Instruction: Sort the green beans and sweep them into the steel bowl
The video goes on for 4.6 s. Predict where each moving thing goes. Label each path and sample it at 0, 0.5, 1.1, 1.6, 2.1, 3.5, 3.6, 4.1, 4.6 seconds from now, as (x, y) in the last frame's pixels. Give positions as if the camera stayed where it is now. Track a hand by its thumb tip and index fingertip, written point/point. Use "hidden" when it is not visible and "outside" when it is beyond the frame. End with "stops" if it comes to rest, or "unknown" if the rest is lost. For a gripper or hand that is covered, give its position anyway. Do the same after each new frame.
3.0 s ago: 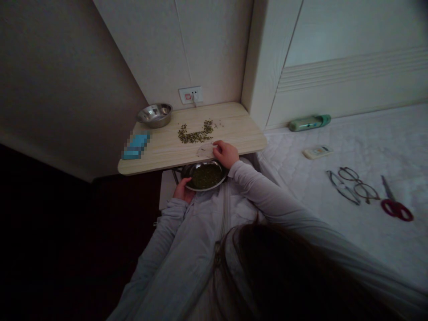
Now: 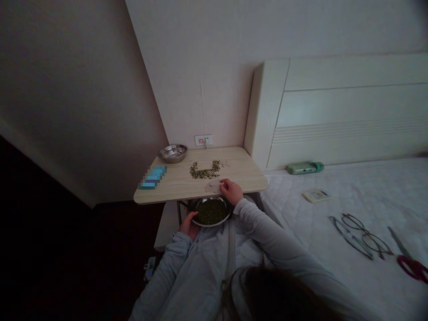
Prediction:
small clear plastic scraper: (213, 186) (212, 206) (227, 189) (217, 182) (212, 184) stops
right hand: (221, 187)/(220, 183) (223, 207)/(220, 203) (237, 196)/(236, 194) (226, 182)/(223, 179) (220, 184)/(218, 182) (218, 182)/(216, 181) (219, 181)/(216, 179) (218, 183)/(216, 181) (219, 183)/(216, 182)

